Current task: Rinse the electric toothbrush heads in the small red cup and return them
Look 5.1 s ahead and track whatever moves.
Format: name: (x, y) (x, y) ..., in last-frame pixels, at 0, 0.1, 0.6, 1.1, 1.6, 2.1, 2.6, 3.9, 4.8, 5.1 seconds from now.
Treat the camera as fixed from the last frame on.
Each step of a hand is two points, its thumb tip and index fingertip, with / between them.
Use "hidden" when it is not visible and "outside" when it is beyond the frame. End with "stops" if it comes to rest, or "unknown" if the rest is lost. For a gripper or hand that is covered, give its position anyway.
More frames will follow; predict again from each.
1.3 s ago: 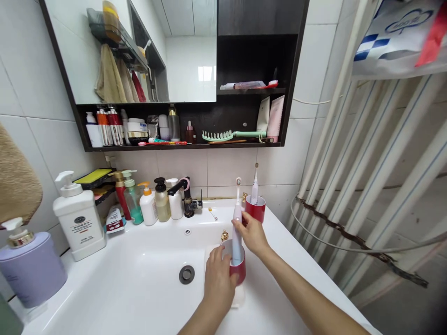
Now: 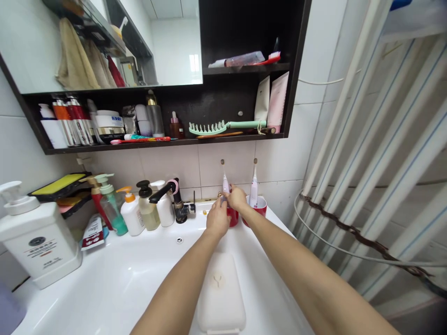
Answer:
red cup with gold ornament: (257, 208) (257, 208) (257, 208) (257, 208) (257, 208) (253, 214) (265, 245) (224, 297) (219, 328) (219, 328)
Hello Kitty electric toothbrush: (254, 191) (254, 191) (254, 191) (254, 191) (254, 191) (254, 191) (282, 223) (210, 251) outside outside
white toothbrush head with yellow bristles: (255, 167) (255, 167) (255, 167) (255, 167) (255, 167) (255, 168) (297, 190) (183, 189) (195, 243) (221, 259)
left hand: (229, 217)/(229, 204) (226, 219)/(227, 203) (225, 208)/(196, 172) (170, 193)/(219, 261) (207, 255)/(227, 293) (208, 287)/(213, 303) (213, 285)/(216, 296) (203, 232)/(205, 226) (195, 332)/outside outside
right hand: (225, 192)/(228, 187) (227, 191)/(231, 183) (245, 209)/(265, 165) (307, 192)/(278, 262) (247, 232)/(245, 259) (254, 214)/(256, 208) (272, 254)/(272, 251) (235, 312)/(228, 295) outside (230, 297)/(217, 299)

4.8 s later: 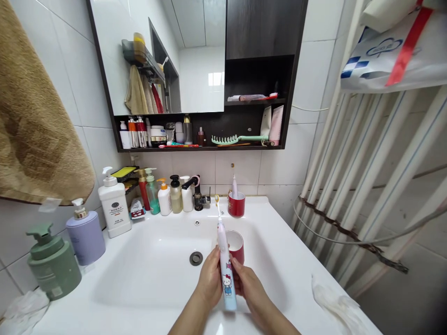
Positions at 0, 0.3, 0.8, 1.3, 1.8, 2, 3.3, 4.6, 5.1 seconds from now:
Hello Kitty electric toothbrush: (226, 267) (230, 282) (235, 281) (237, 282) (236, 280) (236, 281) (214, 267) (209, 254) (235, 275)
white toothbrush head with yellow bristles: (218, 207) (233, 217) (243, 220) (247, 220) (250, 218) (250, 218) (248, 205) (214, 209) (214, 209)
white toothbrush head with yellow bristles: (220, 207) (220, 207) (220, 207) (220, 207) (220, 207) (220, 207) (220, 207) (226, 207) (247, 223)
left hand: (219, 245)/(230, 257) (226, 261)/(234, 270) (228, 259)/(242, 274) (230, 259)/(244, 272) (233, 259)/(246, 273) (232, 261)/(244, 274) (216, 248)/(221, 260) (208, 241)/(216, 254) (233, 265)/(243, 276)
right hand: (235, 258)/(227, 276) (238, 231)/(230, 236) (244, 228)/(239, 233) (247, 227)/(242, 232) (249, 226)/(244, 231) (249, 225)/(244, 231) (246, 210)/(244, 213) (224, 210)/(224, 214) (243, 224)/(244, 233)

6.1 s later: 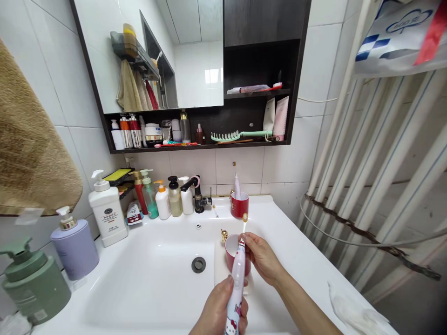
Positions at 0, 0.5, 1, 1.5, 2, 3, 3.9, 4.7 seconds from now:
red cup with gold ornament: (240, 206) (240, 206) (240, 206) (240, 206) (240, 206) (240, 206) (245, 204) (241, 261)
red cup with gold ornament: (235, 254) (235, 254) (235, 254) (235, 254) (235, 254) (265, 232) (269, 208) (269, 208)
pink and blue electric toothbrush: (237, 187) (237, 187) (237, 187) (237, 187) (237, 187) (237, 187) (239, 183) (232, 232)
Hello Kitty electric toothbrush: (237, 288) (237, 286) (235, 287) (237, 286) (232, 276) (265, 207) (270, 187) (268, 189)
white toothbrush head with yellow bristles: (235, 168) (235, 168) (235, 168) (235, 168) (235, 168) (235, 168) (237, 167) (227, 200)
white toothbrush head with yellow bristles: (244, 224) (245, 224) (243, 222) (245, 222) (236, 207) (267, 179) (270, 168) (268, 169)
left hand: (231, 274)/(245, 282) (231, 274)/(245, 285) (230, 272)/(243, 284) (233, 271)/(245, 284) (230, 251)/(242, 264) (263, 234)/(263, 229) (249, 202)/(247, 196) (237, 264)/(241, 257)
right hand: (243, 234)/(241, 242) (242, 235)/(243, 245) (240, 234)/(238, 247) (241, 234)/(240, 246) (232, 251)/(230, 241) (262, 206)/(258, 203) (270, 185)/(271, 180) (230, 228)/(228, 225)

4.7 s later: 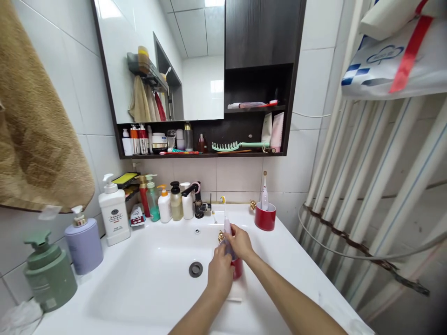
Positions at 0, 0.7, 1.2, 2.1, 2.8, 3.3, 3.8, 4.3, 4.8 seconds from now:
red cup with gold ornament: (235, 265) (228, 257) stops
pink and blue electric toothbrush: (228, 237) (230, 262) (239, 265) (240, 269) (236, 273) (235, 271) (235, 272) (235, 276) (215, 253)
white toothbrush head with yellow bristles: (225, 207) (233, 205) (252, 218) (253, 221) (254, 222) (255, 222) (255, 223) (261, 224) (229, 213)
left hand: (230, 268)/(235, 261) (224, 251)/(240, 264) (234, 259)/(240, 276) (234, 260)/(243, 279) (231, 258)/(242, 281) (234, 262)/(238, 280) (230, 257)/(240, 281) (234, 264)/(240, 285) (213, 242)/(220, 261)
right hand: (226, 233)/(224, 230) (234, 235)/(226, 231) (249, 227)/(244, 231) (250, 228)/(246, 232) (250, 229)/(248, 232) (250, 228)/(247, 232) (250, 229)/(248, 233) (256, 227)/(254, 230) (230, 221)/(229, 221)

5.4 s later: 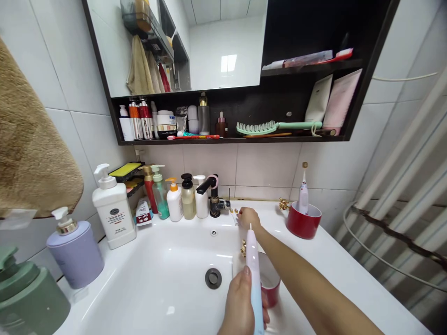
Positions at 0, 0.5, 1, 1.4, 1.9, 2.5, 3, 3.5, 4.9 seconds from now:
pink and blue electric toothbrush: (254, 281) (272, 302) outside outside outside outside outside outside (269, 256)
white toothbrush head with yellow bristles: (234, 216) (263, 220) (330, 267) (327, 264) (325, 262) (324, 261) (324, 262) (328, 263) (266, 209)
left hand: (244, 262)/(261, 285) (262, 285)/(278, 310) outside outside outside outside outside outside unknown
right hand: (238, 212)/(237, 210) (260, 226)/(260, 230) (324, 269)/(322, 276) (322, 268)/(324, 281) (318, 267)/(320, 281) (317, 269)/(318, 282) (315, 270)/(316, 285) (316, 273)/(318, 291) (266, 249)/(265, 250)

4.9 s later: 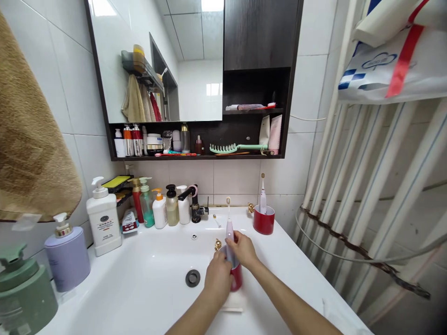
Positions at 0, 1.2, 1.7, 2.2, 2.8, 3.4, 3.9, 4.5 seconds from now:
red cup with gold ornament: (264, 220) (264, 220) (264, 220) (264, 220) (266, 225) (235, 269) (230, 267) (228, 255)
pink and blue electric toothbrush: (230, 244) (238, 198) stops
Hello Kitty electric toothbrush: (263, 200) (263, 200) (263, 200) (263, 200) (267, 206) (229, 242) (218, 245) (232, 287)
white toothbrush head with yellow bristles: (228, 208) (237, 179) stops
white toothbrush head with yellow bristles: (263, 181) (263, 181) (263, 181) (263, 181) (268, 183) (222, 208) (203, 194) (242, 226)
right hand: (228, 239)/(228, 240) (243, 201)/(244, 193) (250, 201)/(266, 174) (252, 199)/(249, 220) (266, 222)/(267, 223) (238, 272)/(236, 271) (235, 271)/(231, 264) (239, 234)/(234, 240)

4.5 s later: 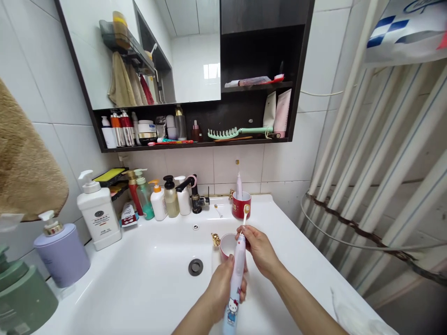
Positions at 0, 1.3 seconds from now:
Hello Kitty electric toothbrush: (235, 282) (219, 266)
white toothbrush head with yellow bristles: (245, 217) (214, 207)
left hand: (233, 252)/(245, 272) (213, 240)/(227, 252)
right hand: (242, 227)/(237, 232) (218, 214)/(219, 217)

